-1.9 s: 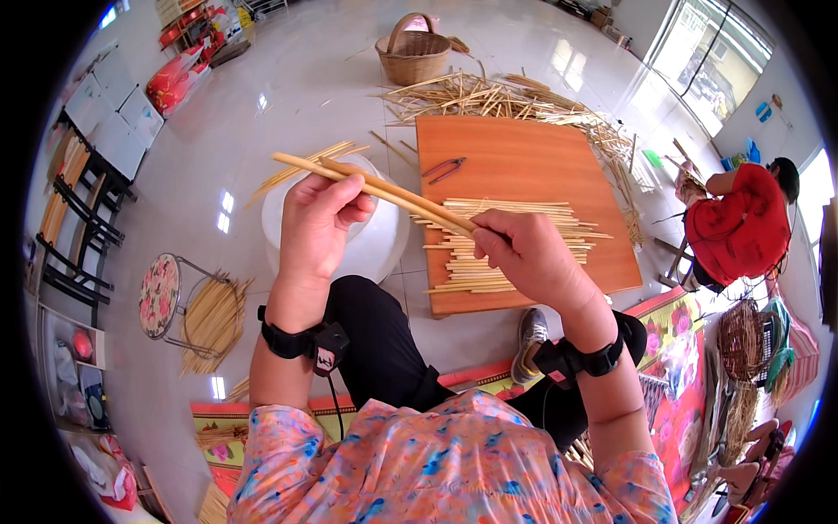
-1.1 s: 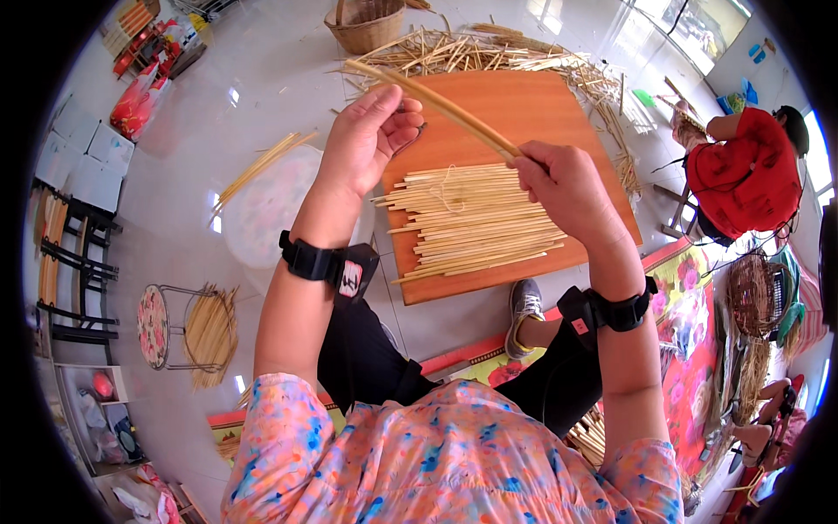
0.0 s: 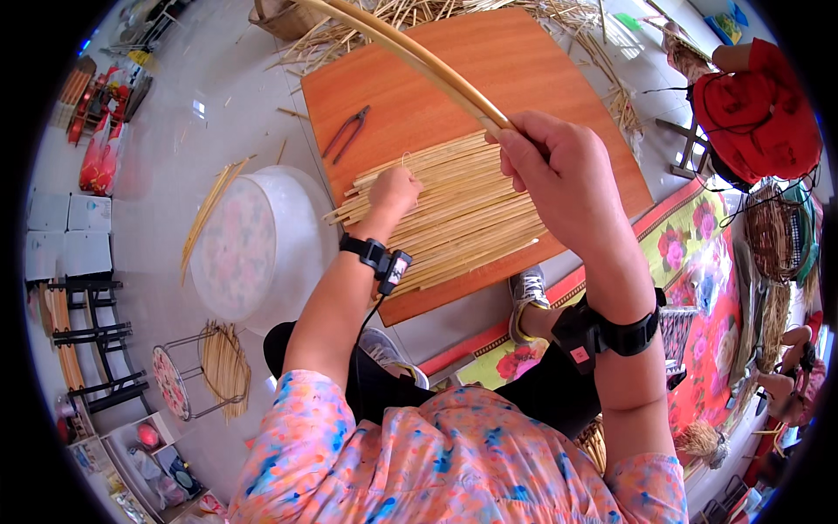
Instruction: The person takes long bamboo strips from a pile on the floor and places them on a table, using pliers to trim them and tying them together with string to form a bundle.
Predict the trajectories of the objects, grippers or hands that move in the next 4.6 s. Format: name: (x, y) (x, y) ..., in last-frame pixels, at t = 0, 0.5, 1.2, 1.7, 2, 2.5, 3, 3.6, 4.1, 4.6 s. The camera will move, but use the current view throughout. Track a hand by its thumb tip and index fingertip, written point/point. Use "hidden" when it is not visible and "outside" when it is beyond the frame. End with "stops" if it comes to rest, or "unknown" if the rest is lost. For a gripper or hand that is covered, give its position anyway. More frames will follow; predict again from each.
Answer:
pair of bamboo strips: (465, 94) (445, 111) (422, 132) (432, 132) (430, 130) (430, 133) (429, 134) (427, 136) (426, 147) (428, 143)
thin white string: (407, 168) (390, 170) hidden hidden hidden hidden hidden hidden hidden hidden
left hand: (417, 183)/(409, 186) (382, 155)/(385, 153) (398, 160)/(396, 156) (391, 160)/(397, 151) (392, 160)/(397, 151) (391, 159)/(396, 152) (390, 159)/(394, 152) (389, 161)/(393, 155) (392, 165)/(396, 159) (387, 158)/(392, 153)
right hand: (509, 134)/(501, 142) (469, 138)/(476, 151) (436, 147)/(434, 160) (443, 148)/(437, 156) (442, 146)/(437, 157) (441, 148)/(436, 161) (440, 147)/(434, 158) (434, 149)/(431, 161) (436, 156)/(433, 167) (433, 144)/(434, 164)

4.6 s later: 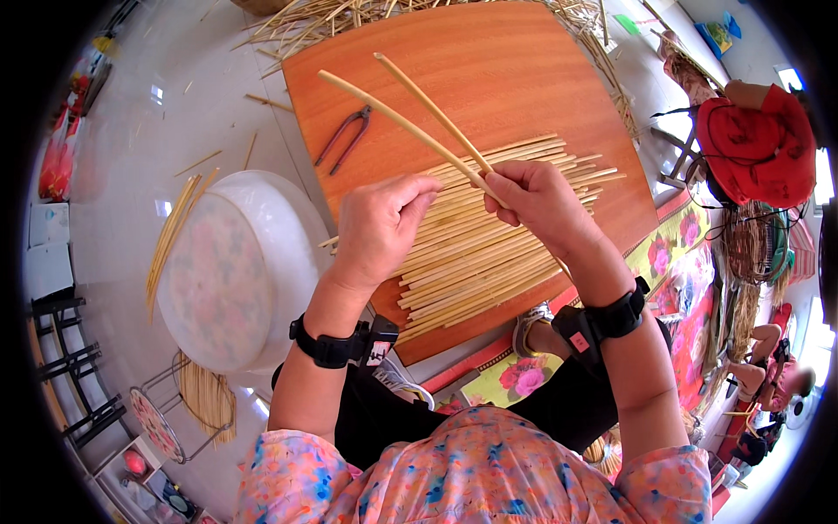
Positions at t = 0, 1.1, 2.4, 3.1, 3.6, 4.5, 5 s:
right hand: (485, 176)/(482, 199) (480, 184)/(466, 194) (485, 191)/(489, 200) (474, 197)/(479, 193) (477, 189)/(484, 170) (477, 193)/(484, 182) (475, 195)/(481, 177)

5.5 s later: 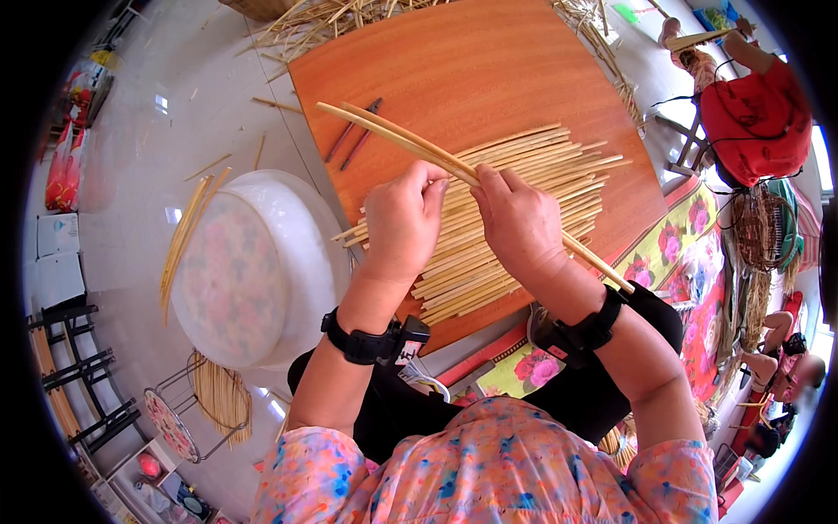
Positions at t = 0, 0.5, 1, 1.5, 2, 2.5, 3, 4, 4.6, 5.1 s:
pair of bamboo strips: (471, 177) (471, 157) (472, 163) (469, 168) (456, 183) (454, 188) (448, 192) (484, 162) (466, 175) (468, 176)
red-handled pliers: (355, 134) (355, 134) (355, 134) (355, 134) (355, 134) (355, 134) (355, 134) (363, 146) (440, 160) (461, 161)
left hand: (444, 178)/(439, 178) (435, 166)/(435, 165) (436, 165)/(436, 164) (432, 157)/(415, 159) (432, 150)/(400, 164) (422, 149)/(400, 166) (410, 149)/(397, 158) (354, 137)/(356, 145) (388, 192)/(404, 160) (391, 192)/(410, 164)
right hand: (476, 191)/(483, 173) (476, 173)/(480, 150) (473, 175)/(482, 162) (469, 180)/(474, 168) (451, 193)/(455, 179) (443, 196)/(449, 173) (435, 197)/(437, 175) (475, 169)/(479, 160) (460, 176)/(461, 172) (451, 174)/(459, 168)

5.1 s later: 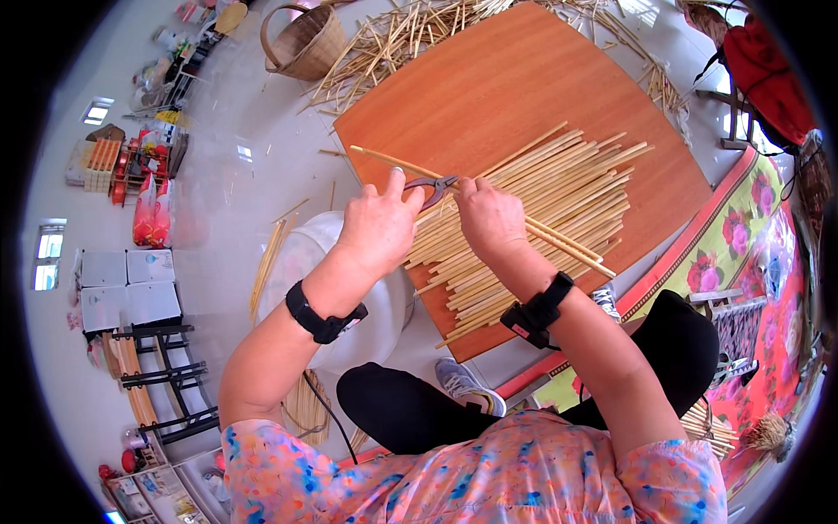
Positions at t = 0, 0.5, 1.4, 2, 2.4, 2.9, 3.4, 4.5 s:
pair of bamboo strips: (477, 196) (483, 190) (483, 192) (476, 160) (464, 149) (460, 152) (456, 158) (464, 168)
red-handled pliers: (429, 190) (437, 184) (413, 148) (399, 180) (391, 187) stops
thin white string: (464, 173) (464, 173) (464, 173) (464, 173) (464, 173) (464, 173) (457, 175) (453, 157)
left hand: (401, 221)/(414, 197) (417, 211)/(417, 205) (397, 169)/(409, 153) (398, 201)/(393, 189) (453, 224)/(449, 199) (435, 198)/(437, 187) (443, 154)/(442, 159) (437, 135)/(436, 139)
right hand: (459, 198)/(468, 191) (468, 191)/(473, 186) (477, 192)/(477, 186) (474, 164)/(478, 160) (462, 154)/(467, 147) (461, 158)/(467, 152) (461, 169)/(460, 159) (472, 178)/(468, 178)

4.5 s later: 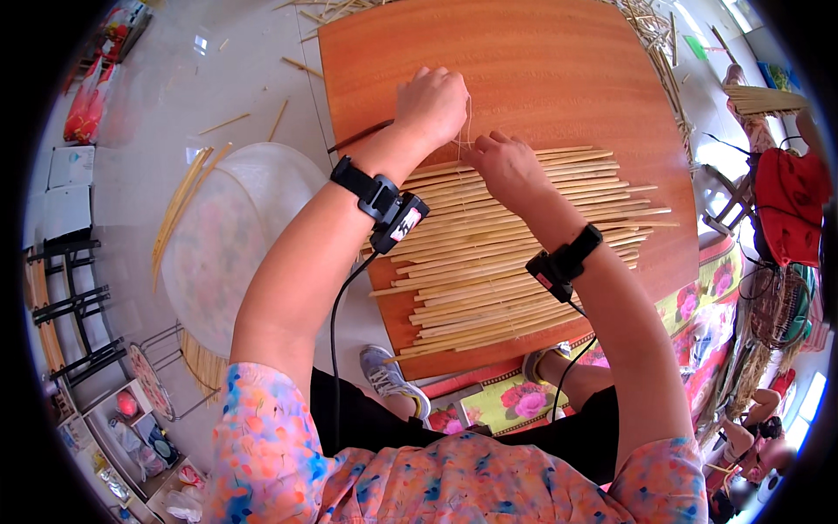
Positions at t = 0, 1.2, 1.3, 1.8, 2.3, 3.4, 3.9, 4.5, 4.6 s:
pair of bamboo strips: hidden hidden hidden hidden (156, 250) (213, 183) (209, 190) (237, 398) (250, 442)
left hand: (462, 94)/(456, 98) (440, 202)/(429, 151) (459, 231)/(445, 176) (483, 252)/(470, 194) (263, 128)/(237, 89) (164, 247)/(176, 258) (162, 269)/(168, 272) (175, 447)/(178, 439) (184, 461)/(187, 453)
right hand: (481, 164)/(475, 161) (527, 179)/(546, 151) (527, 192)/(550, 165) (507, 225)/(529, 190) (501, 222)/(505, 189) (434, 320)/(437, 305) (415, 350)/(416, 335) (314, 503)/(278, 513) (341, 513)/(326, 505)

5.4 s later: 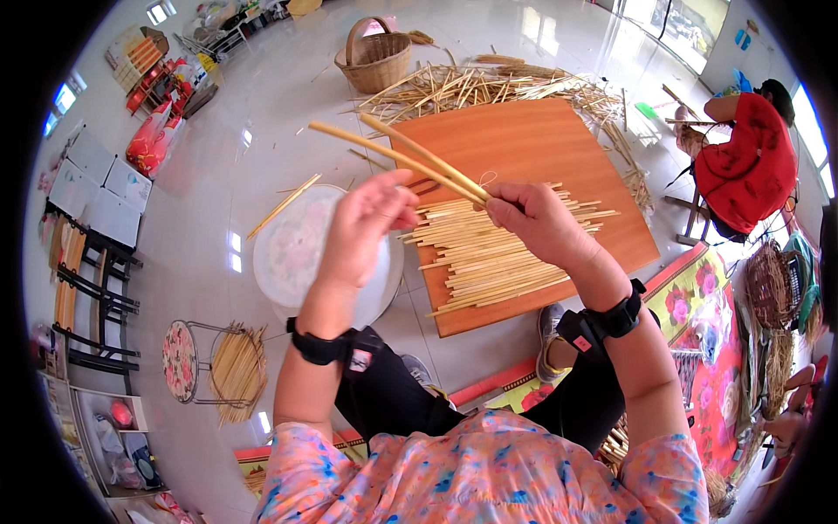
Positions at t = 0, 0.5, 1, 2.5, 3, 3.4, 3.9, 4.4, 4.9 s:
pair of bamboo strips: (443, 174) (463, 205) (465, 208) (497, 180) (556, 141) (551, 146) (545, 137) (547, 120) (539, 130)
thin white string: (487, 178) (487, 178) (487, 178) (487, 178) (487, 178) (479, 182) (472, 171) (484, 158) (473, 160)
left hand: (396, 188)/(408, 176) (455, 186)/(466, 186) (461, 188)/(468, 191) (461, 170)/(474, 174) (459, 192)/(459, 193) (459, 191)/(459, 190) (452, 171)/(456, 172) (459, 157)/(459, 155) (458, 142)/(457, 141)
right hand: (489, 205)/(482, 211) (495, 215)/(492, 236) (498, 215)/(494, 234) (523, 192)/(522, 201) (575, 165)/(568, 174) (569, 167)/(563, 174) (561, 157)/(556, 167) (562, 143)/(556, 152) (549, 147)/(544, 158)

